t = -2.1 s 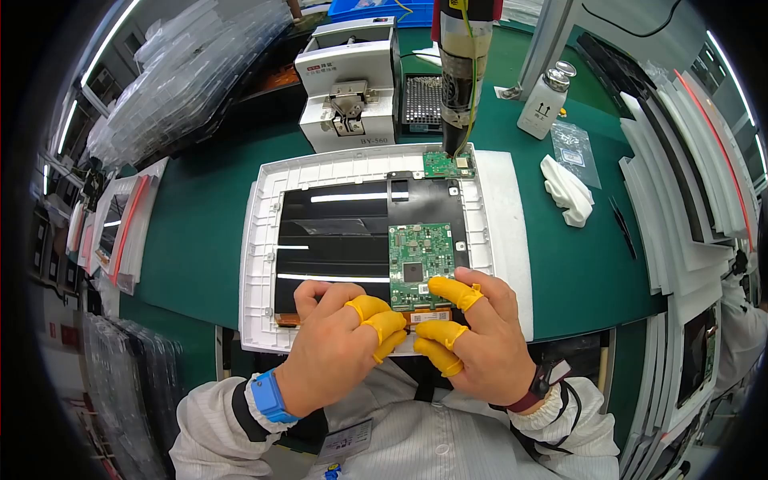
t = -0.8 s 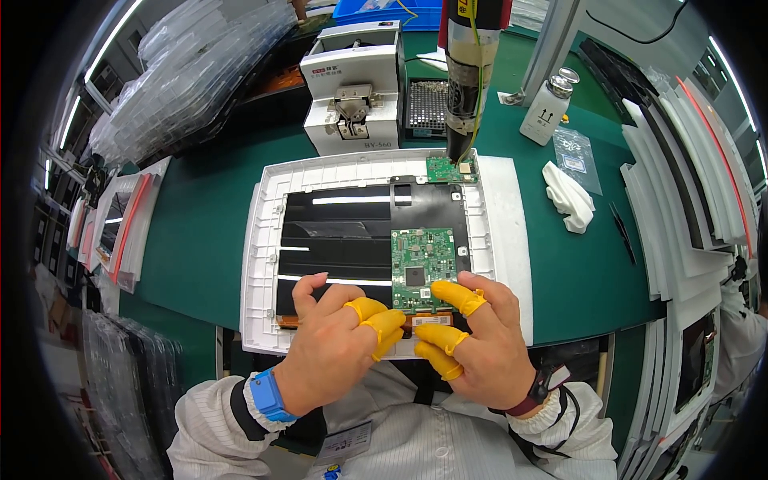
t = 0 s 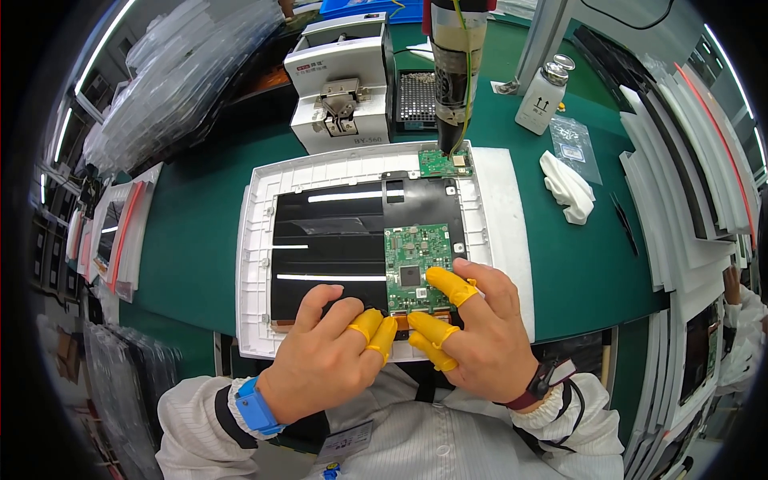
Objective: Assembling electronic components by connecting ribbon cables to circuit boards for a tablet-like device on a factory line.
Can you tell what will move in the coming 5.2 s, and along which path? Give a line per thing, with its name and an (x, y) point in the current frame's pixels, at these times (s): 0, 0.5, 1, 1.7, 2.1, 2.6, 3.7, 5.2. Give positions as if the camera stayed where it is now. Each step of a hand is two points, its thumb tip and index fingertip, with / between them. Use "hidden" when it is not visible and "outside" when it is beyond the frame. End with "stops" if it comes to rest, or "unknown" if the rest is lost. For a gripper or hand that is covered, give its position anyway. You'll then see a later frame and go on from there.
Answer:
left hand: (375, 347)/(367, 345) (366, 349)/(359, 347) (368, 354)/(370, 343) (369, 350)/(368, 344) (365, 351)/(368, 342) (368, 350)/(364, 342) (374, 348)/(384, 335) (358, 340)/(370, 329)
right hand: (427, 343)/(434, 327) (425, 345)/(438, 331) (428, 344)/(427, 324) (428, 343)/(436, 329) (428, 344)/(430, 326) (427, 343)/(431, 324) (423, 344)/(421, 314) (421, 357)/(416, 317)

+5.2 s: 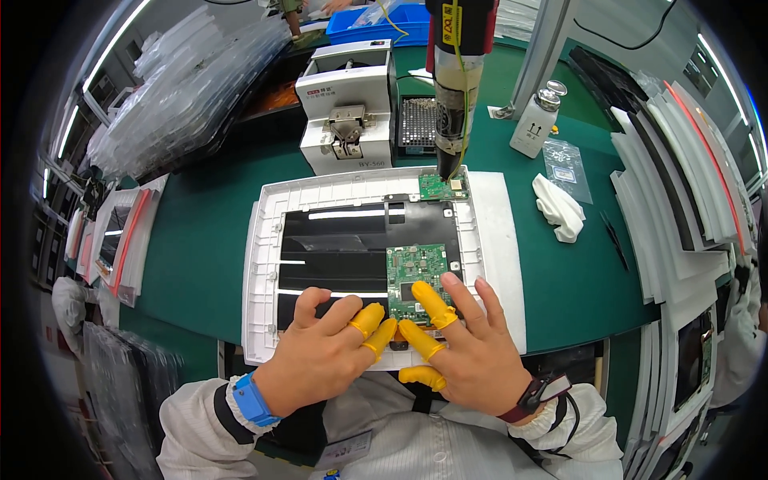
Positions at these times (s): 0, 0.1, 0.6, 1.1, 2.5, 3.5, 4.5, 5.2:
orange flat ribbon cable: hidden hidden hidden hidden hidden hidden (254, 88) (271, 69)
left hand: (359, 351)/(370, 341) (359, 350)/(370, 340) (345, 340)/(373, 324) (348, 348)/(380, 339) (275, 113)/(275, 110) (266, 69)/(264, 68) (261, 95)/(262, 86) (250, 88)/(250, 78)
right hand: (418, 367)/(414, 330) (422, 365)/(420, 327) (482, 336)/(494, 301) (440, 377)/(441, 330) (536, 311)/(535, 301) (527, 314)/(531, 304) (514, 316)/(521, 309) (513, 315)/(520, 308)

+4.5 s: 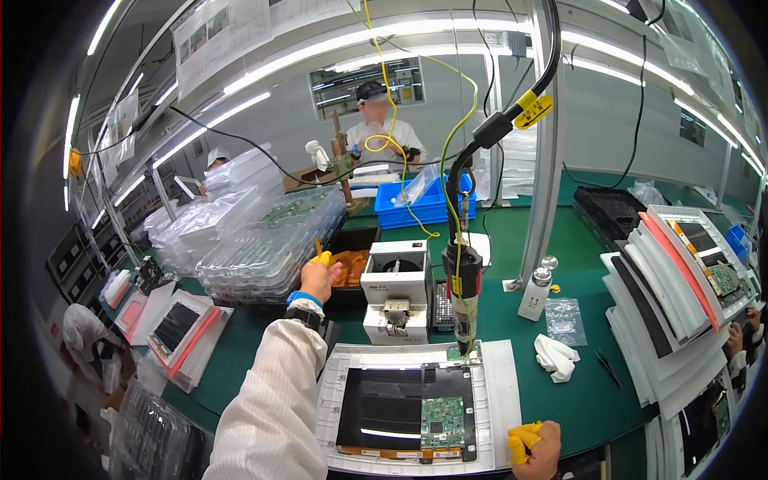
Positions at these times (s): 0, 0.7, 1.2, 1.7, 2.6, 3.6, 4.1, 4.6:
orange flat ribbon cable: (322, 253) (337, 242) (421, 368) (473, 465) (479, 470) outside (460, 479) (457, 477)
white wiping cloth: (556, 358) (556, 358) (556, 358) (556, 358) (548, 352) (567, 359) (564, 306) (561, 286)
left hand: (328, 261)/(328, 252) (321, 256)/(320, 246) (394, 369)/(389, 345) (459, 449)/(462, 443) (458, 451)/(461, 441) (455, 460)/(454, 453) (438, 461)/(438, 454) (434, 456)/(434, 452)
right hand: (515, 438)/(519, 433) (514, 437)/(518, 432) (499, 441)/(509, 415) (492, 467)/(490, 450) (561, 349)/(566, 341) (577, 324)/(574, 327) (585, 270)/(578, 271) (559, 273)/(558, 270)

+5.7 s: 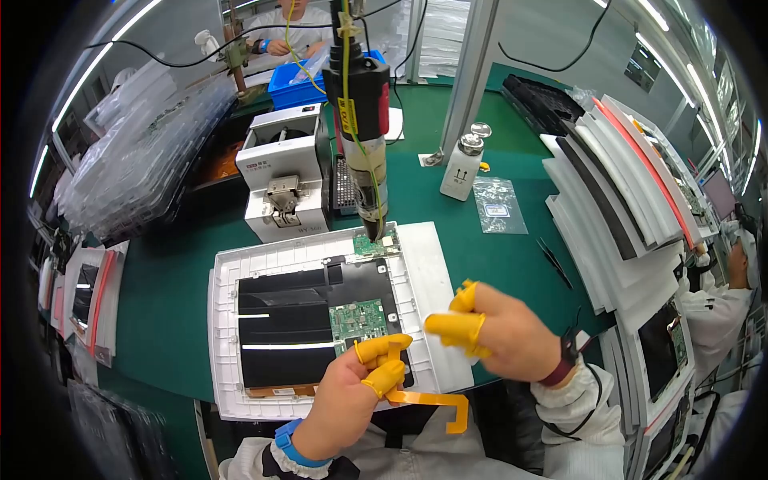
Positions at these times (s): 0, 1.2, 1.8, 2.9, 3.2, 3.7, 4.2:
orange flat ribbon cable: (426, 398) (420, 401) (383, 319) (416, 384) (422, 414) (395, 400) (404, 399)
white wiping cloth: (462, 336) (457, 351) (461, 376) (426, 380) (430, 385) (405, 367) (391, 376)
left hand: (401, 368)/(405, 343) (396, 379)/(398, 350) (372, 362)/(343, 321) (416, 390)/(407, 338) (404, 387)/(397, 338) (373, 395)/(376, 355) (384, 399)/(385, 366)
right hand: (464, 335)/(431, 321) (457, 361)/(423, 350) (478, 356)/(462, 329) (430, 363)/(417, 348) (436, 359)/(424, 337) (418, 377)/(401, 359) (420, 388)/(387, 376)

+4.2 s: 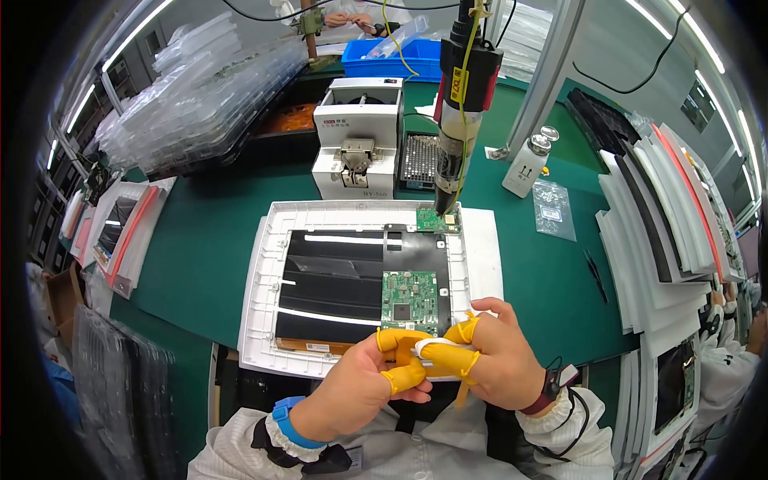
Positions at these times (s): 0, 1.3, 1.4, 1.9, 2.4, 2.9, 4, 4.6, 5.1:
orange flat ribbon cable: (437, 373) (454, 372) (452, 372) (453, 375) (452, 352) (430, 332) (420, 308) (413, 270) (412, 269)
white wiping cloth: (432, 346) (467, 336) (462, 341) (467, 322) (541, 276) stops
left hand: (418, 369)/(424, 338) (432, 369)/(438, 340) (432, 369)/(438, 340) (430, 371)/(437, 340) (422, 351)/(423, 321) (389, 333)/(385, 299) (375, 335)/(371, 269) (374, 278)/(370, 253) (372, 270)/(368, 259)
right hand: (454, 365)/(428, 346) (483, 357)/(460, 337) (482, 360)/(458, 339) (485, 343)/(465, 327) (565, 275)/(573, 258) (490, 326)/(479, 307) (445, 294)/(454, 245) (440, 268)/(458, 224) (439, 303)/(433, 282)

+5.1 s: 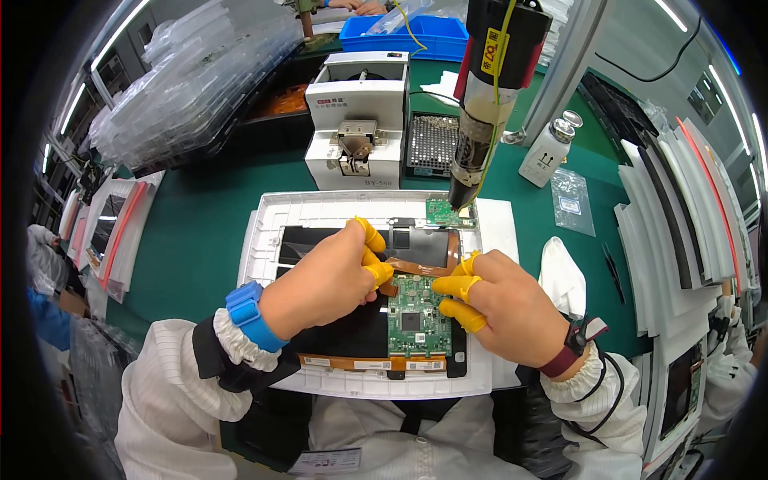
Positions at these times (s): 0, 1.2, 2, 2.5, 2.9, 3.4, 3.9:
left hand: (377, 270)/(373, 257) (382, 269)/(374, 255) (387, 282)/(376, 255) (383, 279)/(379, 253) (375, 280)/(376, 253) stops
right hand: (454, 308)/(447, 285) (448, 314)/(453, 306) (453, 316)/(438, 297) (457, 312)/(441, 295) (438, 314)/(427, 290) (441, 318)/(429, 294) (439, 325)/(429, 294)

